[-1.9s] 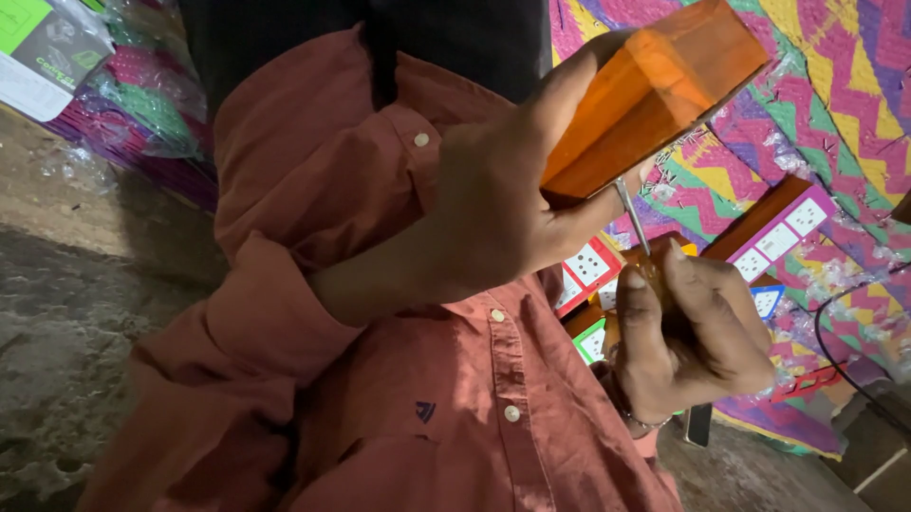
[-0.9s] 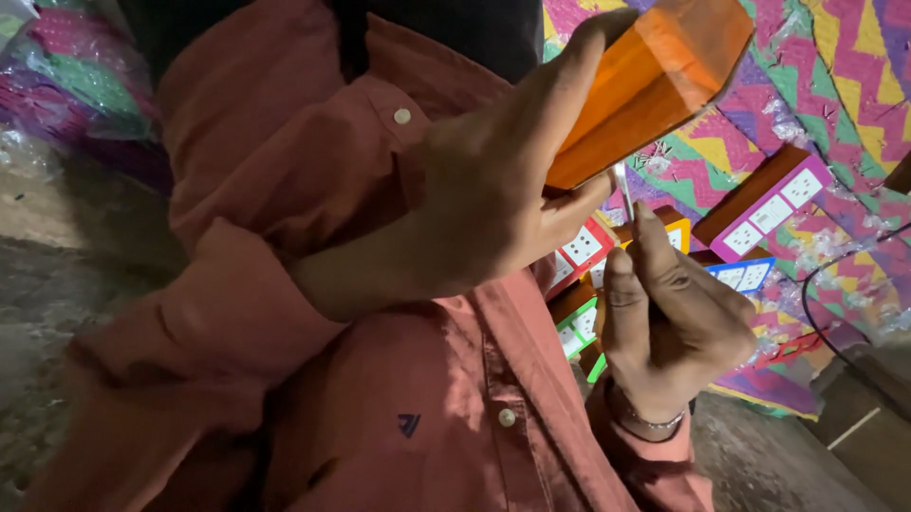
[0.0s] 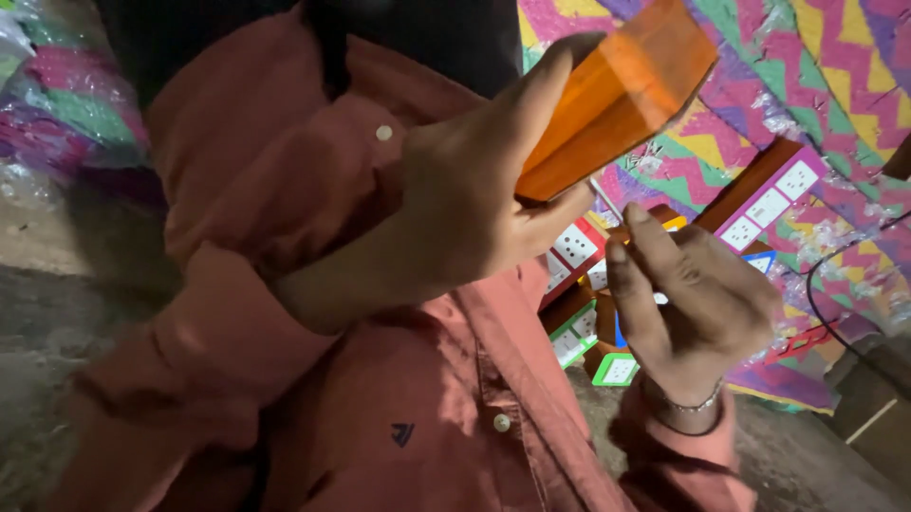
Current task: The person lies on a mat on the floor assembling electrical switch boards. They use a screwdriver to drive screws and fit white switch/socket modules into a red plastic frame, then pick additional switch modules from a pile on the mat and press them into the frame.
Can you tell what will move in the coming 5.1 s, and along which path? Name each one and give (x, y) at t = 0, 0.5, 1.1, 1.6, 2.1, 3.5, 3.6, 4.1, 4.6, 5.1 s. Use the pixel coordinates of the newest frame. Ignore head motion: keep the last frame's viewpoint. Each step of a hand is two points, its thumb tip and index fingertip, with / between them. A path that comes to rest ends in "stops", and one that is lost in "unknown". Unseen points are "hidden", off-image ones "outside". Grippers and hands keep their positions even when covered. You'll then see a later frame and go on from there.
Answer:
orange wooden switch box with red faceplate: (615, 102) (595, 73) (529, 5) (548, 67) (552, 86) (560, 144) (562, 148) (569, 148) (540, 168) (485, 148)
screwdriver with amber handle: (626, 236) (713, 249) (560, 258) (553, 267) (558, 273) (583, 290) (582, 291) (591, 297) (573, 294) (536, 307)
left hand: (580, 174)/(549, 69) (575, 180)/outside (528, 154)/outside (516, 210)/(552, 9) (520, 228)/(557, 45) (546, 242)/(571, 106) (547, 244)/(571, 106) (539, 248)/(568, 100) (551, 261)/(555, 108) (518, 235)/(495, 76)
right hand: (629, 241)/(644, 212) (718, 272)/(706, 239) (591, 276)/(566, 229) (584, 281)/(563, 244) (587, 282)/(566, 252) (592, 298)/(579, 269) (590, 299)/(579, 269) (598, 301)/(606, 279) (583, 317)/(567, 280) (554, 321)/(523, 311)

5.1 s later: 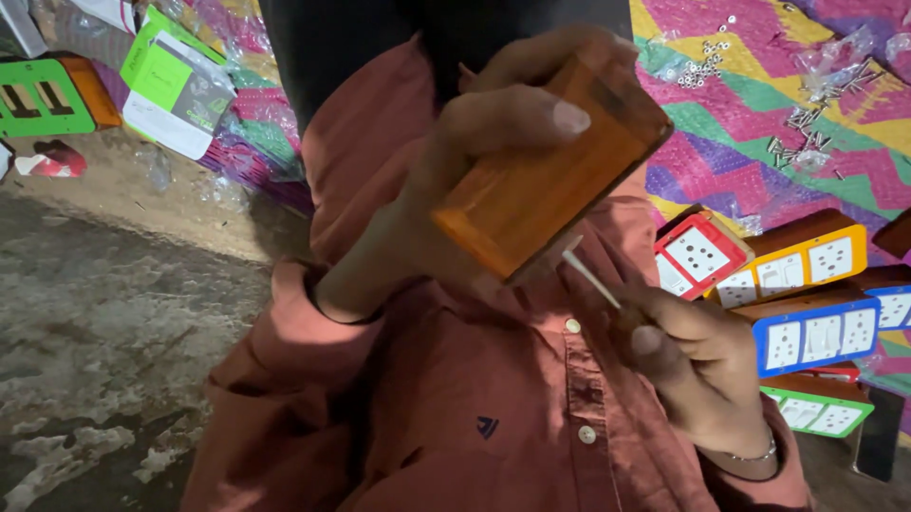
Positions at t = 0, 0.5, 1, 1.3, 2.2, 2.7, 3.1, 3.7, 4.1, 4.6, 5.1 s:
orange wooden switch box with red faceplate: (555, 171) (572, 196) (583, 204) (585, 207) (599, 214) (602, 215) (601, 210) (626, 211) (628, 206) (630, 203) (575, 76)
screwdriver with amber handle: (623, 313) (605, 327) (605, 337) (609, 333) (623, 330) (626, 332) (625, 329) (642, 335) (645, 334) (654, 331) (629, 336)
left hand: (590, 247)/(562, 110) (603, 287)/(581, 152) (587, 321)/(604, 171) (590, 320)/(600, 179) (587, 318)/(609, 183) (595, 303)/(616, 182) (593, 322)/(621, 182) (620, 283)/(637, 177) (617, 267)/(636, 169) (629, 285)/(642, 174) (593, 214)/(588, 7)
right hand: (641, 328)/(610, 315) (619, 341)/(588, 341) (618, 349)/(573, 333) (628, 340)/(583, 336) (642, 341)/(595, 323) (638, 345)/(599, 326) (651, 333)/(597, 333) (655, 349)/(613, 319) (654, 346)/(619, 310) (638, 341)/(636, 287) (623, 339)/(626, 303)

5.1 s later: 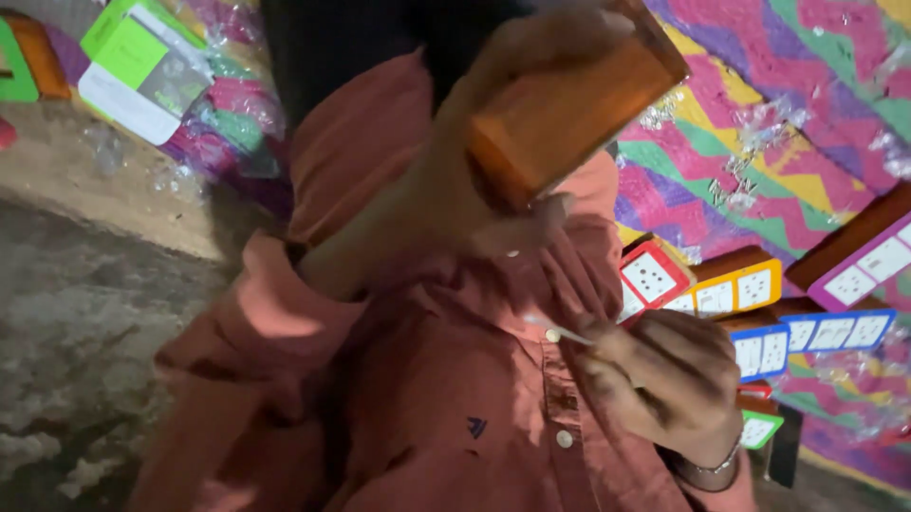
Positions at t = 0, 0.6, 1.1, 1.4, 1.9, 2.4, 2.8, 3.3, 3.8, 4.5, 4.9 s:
orange wooden switch box with red faceplate: (576, 107) (542, 63) (550, 64) (552, 60) (548, 52) (557, 47) (568, 43) (570, 43) (585, 63) (583, 51) (572, 55)
screwdriver with amber handle: (595, 346) (622, 235) (593, 222) (593, 215) (594, 227) (628, 236) (633, 237) (637, 238) (637, 240) (638, 230) (623, 234)
left hand: (581, 229)/(593, 50) (466, 90)/outside (468, 102)/outside (481, 101)/outside (519, 106)/outside (559, 96)/outside (566, 109)/outside (579, 122)/outside (590, 139)/outside (594, 133)/outside (576, 122)/outside
right hand: (588, 348)/(594, 315) (614, 238)/(641, 211) (590, 224)/(613, 194) (590, 219)/(607, 197) (593, 233)/(616, 208) (621, 244)/(648, 228) (625, 246)/(645, 195) (620, 252)/(625, 194) (630, 264)/(638, 209) (649, 247)/(633, 180) (616, 253)/(618, 193)

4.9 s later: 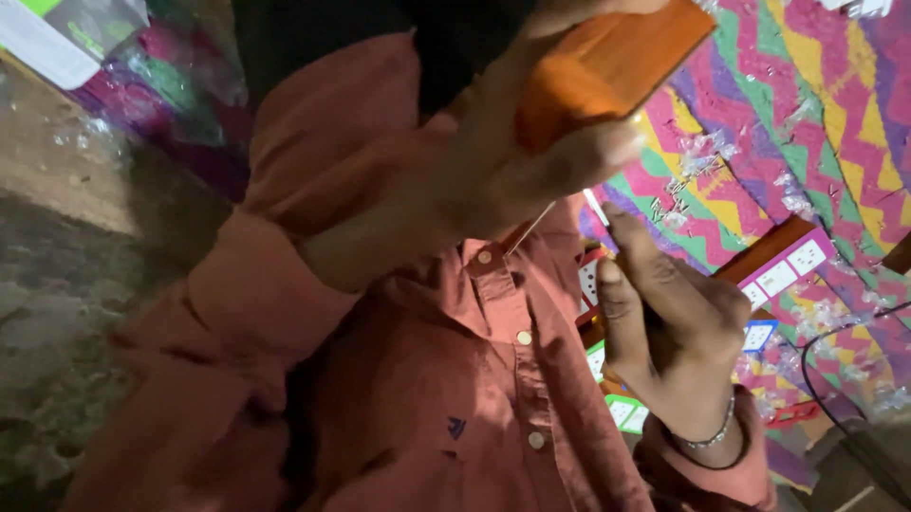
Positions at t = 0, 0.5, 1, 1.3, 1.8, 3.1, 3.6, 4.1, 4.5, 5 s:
orange wooden switch box with red faceplate: (605, 85) (571, 82) (576, 81) (584, 85) (588, 89) (656, 138) (656, 138) (660, 145) (658, 153) (654, 152)
screwdriver with amber handle: (618, 247) (667, 271) (641, 254) (612, 245) (605, 253) (642, 299) (637, 300) (654, 301) (668, 302) (685, 303)
left hand: (603, 146)/(616, 17) (582, 122)/(580, 6) (588, 136)/(593, 11) (591, 152)/(599, 23) (591, 177)/(603, 38) (666, 218)/(677, 128) (673, 208)/(676, 119) (681, 219)/(686, 126) (670, 214)/(686, 129) (669, 225)/(692, 127)
right hand: (608, 264)/(618, 211) (630, 277)/(641, 237) (632, 270)/(641, 234) (596, 241)/(621, 207) (594, 252)/(610, 214) (624, 318)/(616, 259) (626, 311)/(607, 300) (654, 324)/(629, 273) (658, 339)/(629, 262) (679, 316)/(665, 290)

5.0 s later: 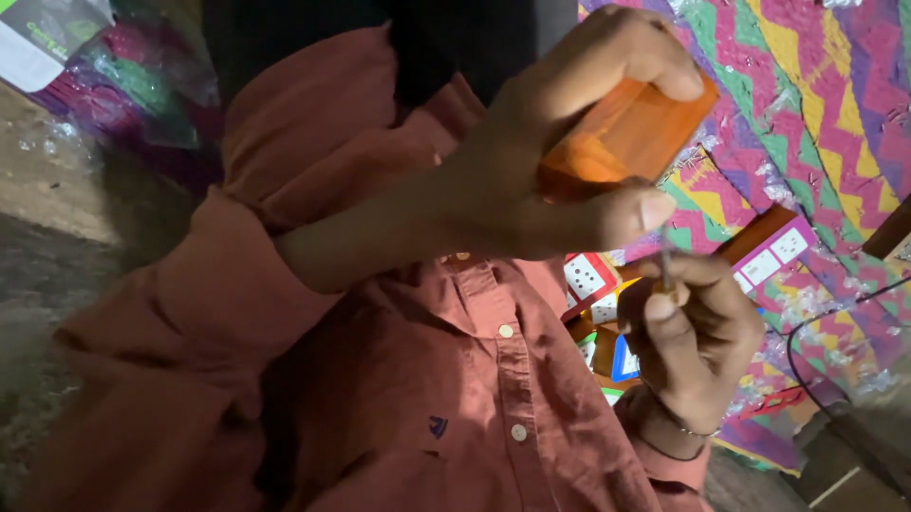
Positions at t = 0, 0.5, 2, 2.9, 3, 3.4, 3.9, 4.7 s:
orange wooden switch box with red faceplate: (629, 131) (625, 131) (638, 143) (640, 148) (638, 146) (624, 140) (633, 139) (627, 134)
screwdriver with amber handle: (669, 287) (619, 293) (617, 307) (610, 303) (611, 300) (607, 330) (623, 293) (595, 298)
left hand: (647, 206)/(666, 104) (636, 204)/(657, 98) (637, 213)/(674, 99) (633, 222)/(666, 108) (628, 217)/(658, 112) (623, 213)/(653, 111) (638, 219)/(660, 110) (629, 216)/(656, 106)
right hand: (663, 300)/(649, 276) (614, 298)/(621, 261) (630, 321)/(598, 272) (596, 307)/(592, 277) (596, 303)/(595, 263) (612, 315)/(612, 243) (632, 304)/(608, 260) (597, 308)/(590, 269)

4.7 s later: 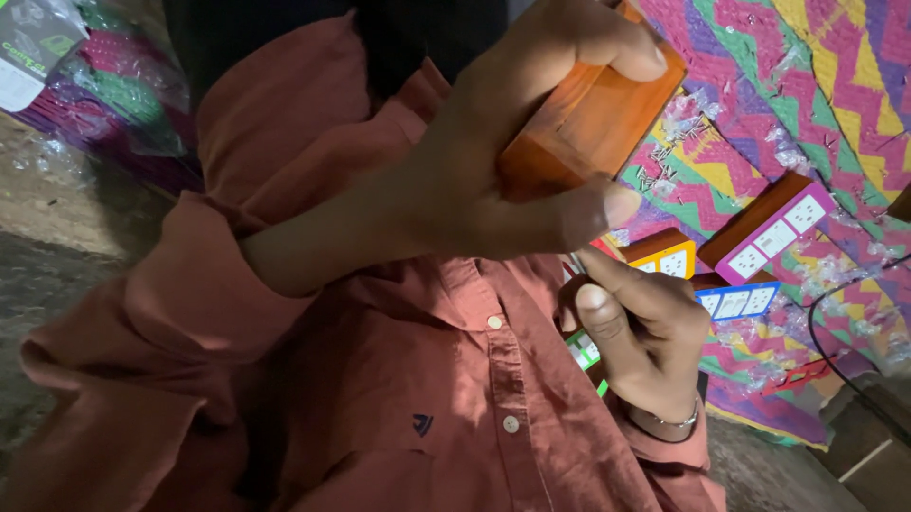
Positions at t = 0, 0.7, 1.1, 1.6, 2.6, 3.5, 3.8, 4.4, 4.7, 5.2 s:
orange wooden switch box with red faceplate: (594, 114) (599, 133) (589, 133) (593, 143) (595, 118) (605, 134) (614, 141) (610, 141) (596, 131) (593, 123)
screwdriver with amber handle: (587, 282) (603, 287) (599, 288) (599, 289) (604, 282) (609, 288) (612, 295) (606, 292) (592, 290) (591, 296)
left hand: (604, 199)/(619, 83) (603, 226)/(620, 111) (599, 229)/(614, 108) (606, 235)/(618, 118) (617, 211)/(624, 87) (603, 227)/(629, 105) (620, 233)/(639, 112) (613, 232)/(637, 111) (610, 230)/(622, 104) (613, 219)/(620, 93)
right hand: (589, 292)/(580, 253) (623, 295)/(588, 259) (611, 309)/(577, 270) (609, 315)/(598, 306) (604, 299)/(590, 237) (634, 296)/(588, 269) (637, 297)/(592, 269) (627, 300)/(590, 264) (585, 309)/(570, 254) (597, 302)/(592, 227)

